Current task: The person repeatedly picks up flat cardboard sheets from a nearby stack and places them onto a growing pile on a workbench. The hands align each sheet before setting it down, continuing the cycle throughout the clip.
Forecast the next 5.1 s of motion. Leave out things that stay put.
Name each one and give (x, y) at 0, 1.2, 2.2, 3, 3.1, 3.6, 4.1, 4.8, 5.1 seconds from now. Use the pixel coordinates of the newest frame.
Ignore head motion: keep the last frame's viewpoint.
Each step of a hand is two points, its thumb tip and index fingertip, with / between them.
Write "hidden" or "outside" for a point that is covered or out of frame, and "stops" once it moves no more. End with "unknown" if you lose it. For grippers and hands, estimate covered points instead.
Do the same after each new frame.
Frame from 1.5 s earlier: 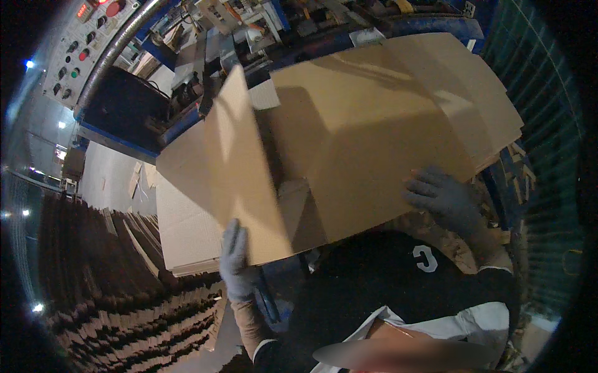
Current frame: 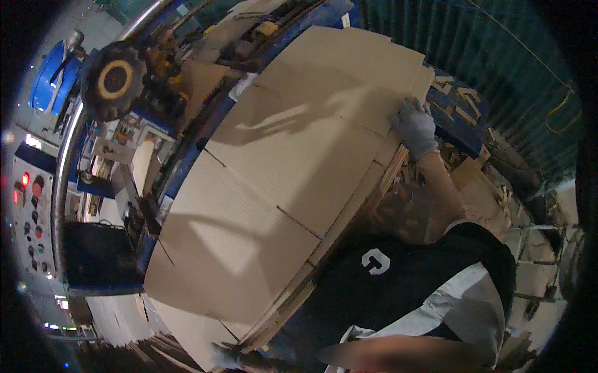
slotted brown cardboard sheet: (266, 177) (269, 205) (214, 164) hidden hidden hidden hidden hidden hidden
slotted brown cardboard sheet: hidden hidden (269, 216) (250, 203) (248, 203) (228, 213) (258, 213) (212, 156) (198, 121)
left hand: (212, 339)/(204, 346) (212, 363)/(201, 360) (208, 228)/(191, 212) (207, 350)/(210, 354) (200, 361)/(201, 361) (170, 353)/(171, 345) (262, 307)/(247, 288) (194, 225)/(175, 213) (182, 271)/(163, 280)
right hand: (393, 116)/(401, 96) (411, 110)/(409, 88) (283, 145)/(266, 128) (396, 93)/(397, 78) (396, 93)/(392, 81) (401, 58)/(403, 38) (366, 204)/(347, 201) (272, 135)/(258, 118) (313, 117)/(308, 99)

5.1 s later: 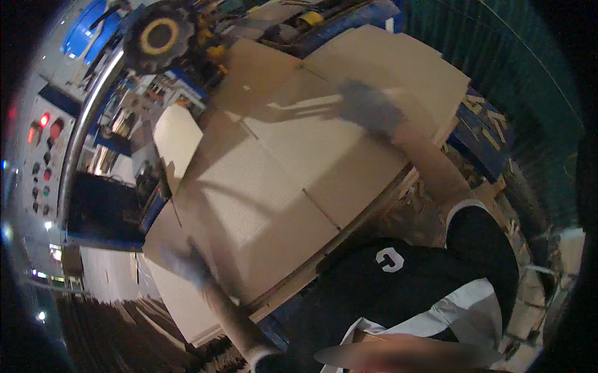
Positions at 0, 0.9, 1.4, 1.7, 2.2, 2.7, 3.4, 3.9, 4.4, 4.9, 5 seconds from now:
slotted brown cardboard sheet: (285, 168) (274, 174) (275, 190) (288, 191) (261, 162) (240, 119) hidden hidden hidden hidden hidden
slotted brown cardboard sheet: hidden hidden hidden (178, 289) (178, 289) (178, 289) (281, 169) (245, 214) (260, 227) (276, 200) (266, 185)
left hand: (187, 239)/(166, 244) (175, 344)/(174, 344) (186, 317)/(174, 310) (259, 294)/(248, 272) (248, 254)/(246, 235) (194, 188)/(176, 182) (180, 319)/(178, 332) (132, 337)/(129, 332) (198, 333)/(188, 326) (258, 287)/(254, 266) (250, 278)/(245, 256)
right hand: (347, 110)/(345, 92) (431, 92)/(431, 81) (446, 76)/(449, 60) (402, 201)/(389, 195) (363, 159)/(345, 139) (298, 106)/(296, 91) (418, 114)/(426, 97) (435, 74)/(448, 67) (451, 113)/(452, 94) (378, 199)/(361, 189) (369, 186)/(354, 167)

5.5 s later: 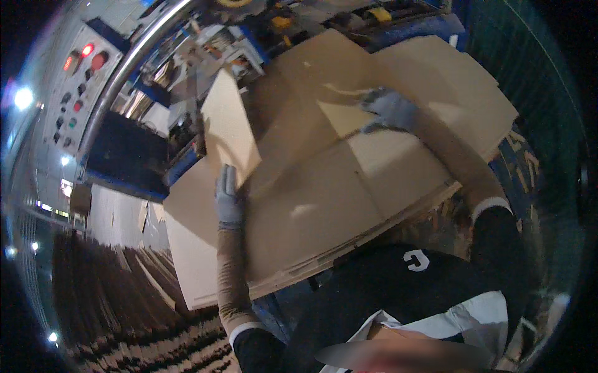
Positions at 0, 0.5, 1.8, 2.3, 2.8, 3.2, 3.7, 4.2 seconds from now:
slotted brown cardboard sheet: (290, 107) (296, 40) hidden hidden hidden hidden hidden hidden
slotted brown cardboard sheet: (327, 177) (345, 142) (326, 181) (301, 130) (288, 63) hidden hidden hidden
slotted brown cardboard sheet: hidden hidden (195, 244) (195, 244) (195, 244) (322, 147) (312, 160) (329, 179)
left hand: (240, 185)/(230, 166) (199, 244)/(180, 255) (280, 265)/(286, 242) (261, 204)/(250, 182) (215, 184)/(199, 181) (196, 272)/(184, 293) (178, 297)/(183, 292) (250, 272)/(242, 259)
right hand: (366, 128)/(361, 106) (468, 115)/(485, 113) (433, 209)/(420, 201) (396, 152)/(386, 124) (383, 103)/(388, 91) (466, 129)/(481, 121) (488, 75)/(495, 71) (425, 214)/(412, 199)

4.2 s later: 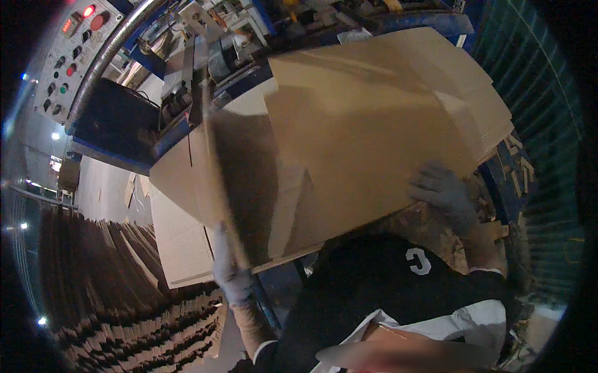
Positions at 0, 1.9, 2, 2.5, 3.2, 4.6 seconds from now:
slotted brown cardboard sheet: (179, 219) (322, 141) (328, 163) (317, 138) (291, 100) hidden
slotted brown cardboard sheet: hidden hidden hidden (179, 219) (179, 219) (327, 138)
left hand: (237, 251)/(230, 237) (159, 262)/(161, 254) (184, 267)/(175, 260) (261, 234)/(267, 208) (236, 189)/(229, 166) (164, 251)/(159, 244)
right hand: (423, 204)/(412, 187) (501, 104)/(506, 94) (498, 136)/(505, 123) (406, 187)/(397, 162) (404, 131)/(403, 108) (508, 100)/(510, 94)

